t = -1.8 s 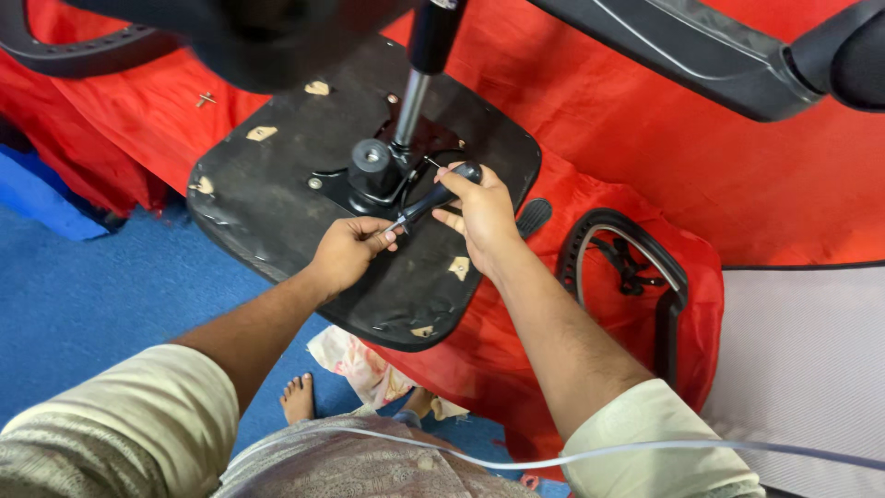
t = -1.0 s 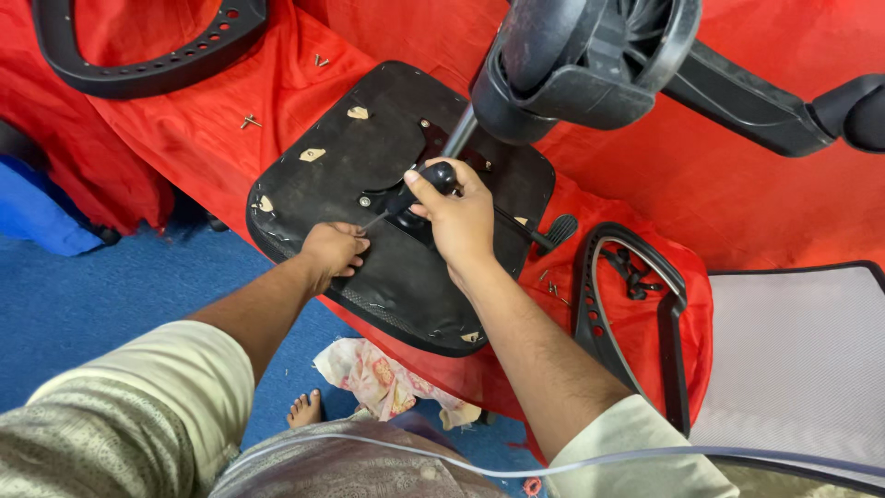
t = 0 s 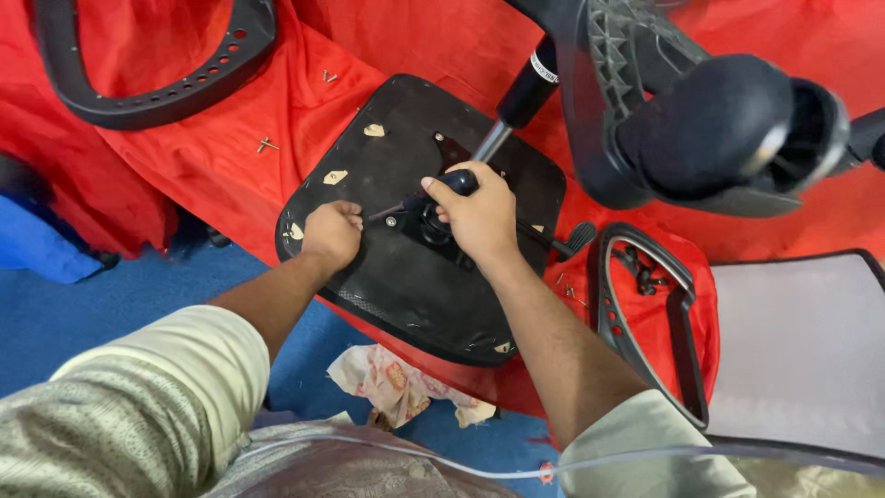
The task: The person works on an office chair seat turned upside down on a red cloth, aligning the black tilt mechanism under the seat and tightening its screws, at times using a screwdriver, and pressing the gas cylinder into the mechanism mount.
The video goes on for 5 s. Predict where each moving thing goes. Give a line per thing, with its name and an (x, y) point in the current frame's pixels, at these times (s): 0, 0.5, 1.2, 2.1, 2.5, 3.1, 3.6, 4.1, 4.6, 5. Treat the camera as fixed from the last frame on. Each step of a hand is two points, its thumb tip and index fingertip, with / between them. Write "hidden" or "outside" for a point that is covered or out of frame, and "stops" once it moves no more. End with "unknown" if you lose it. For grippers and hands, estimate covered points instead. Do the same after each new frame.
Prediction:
black-handled screwdriver: (418, 201) (402, 190) (404, 191) (408, 189) stops
black office chair seat with gas cylinder and wheeled base: (422, 219) (398, 197) (418, 216) stops
left hand: (359, 221)/(363, 210) (337, 240)/(373, 218) (340, 246)/(386, 232) (346, 250)/(390, 231) (348, 245)/(389, 234) (349, 246)/(388, 237) (353, 247)/(391, 237) stops
right hand: (427, 181)/(442, 183) (416, 170)/(430, 183) (416, 173)/(433, 187) (409, 197)/(422, 164) (404, 188)/(414, 157) (400, 185)/(413, 151) (401, 183)/(421, 152) (402, 178)/(416, 161) (411, 193)/(413, 162) (410, 183)/(429, 149)

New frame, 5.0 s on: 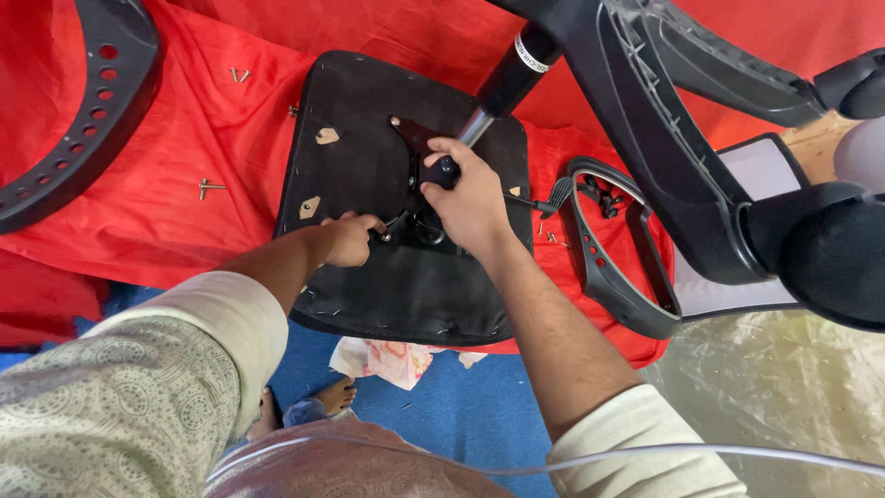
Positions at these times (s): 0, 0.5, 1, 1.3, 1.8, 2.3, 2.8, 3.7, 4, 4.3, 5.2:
black-handled screwdriver: (425, 190) (429, 190) (421, 193) (423, 186) (417, 186) (417, 185) (421, 188) (419, 173) stops
right hand: (427, 188)/(431, 146) (428, 188)/(437, 149) (412, 180)/(418, 172) (417, 188)/(425, 153) (401, 175)/(412, 154) (396, 170)/(410, 166) (409, 178)/(415, 157) (399, 161)/(405, 154) (407, 176)/(410, 138) (393, 167)/(400, 153) (404, 177)/(411, 143)

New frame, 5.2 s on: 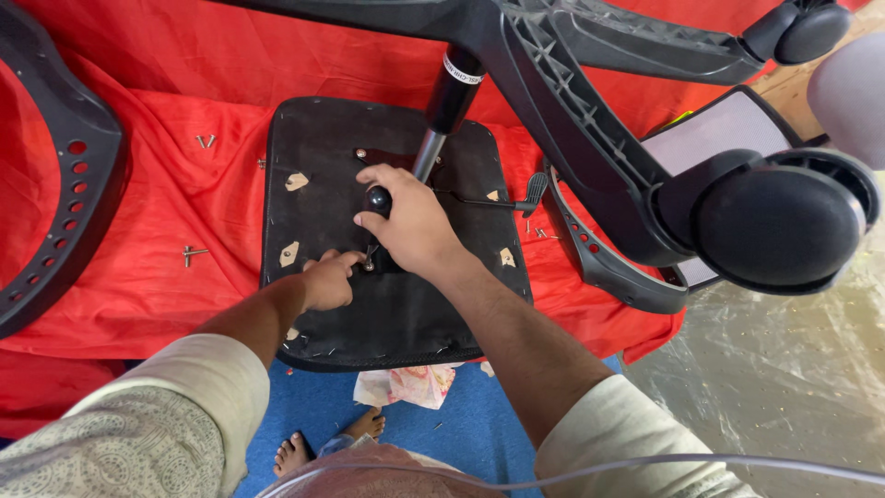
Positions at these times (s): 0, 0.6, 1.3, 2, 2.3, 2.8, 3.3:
black-handled screwdriver: (376, 214) (380, 211) (376, 214) (388, 216) stops
right hand: (362, 220)/(361, 187) (359, 212)/(361, 186) (356, 215)/(356, 189) (374, 216)/(378, 178) (378, 220)/(372, 191) (392, 226)/(381, 192) (384, 223)/(377, 184)

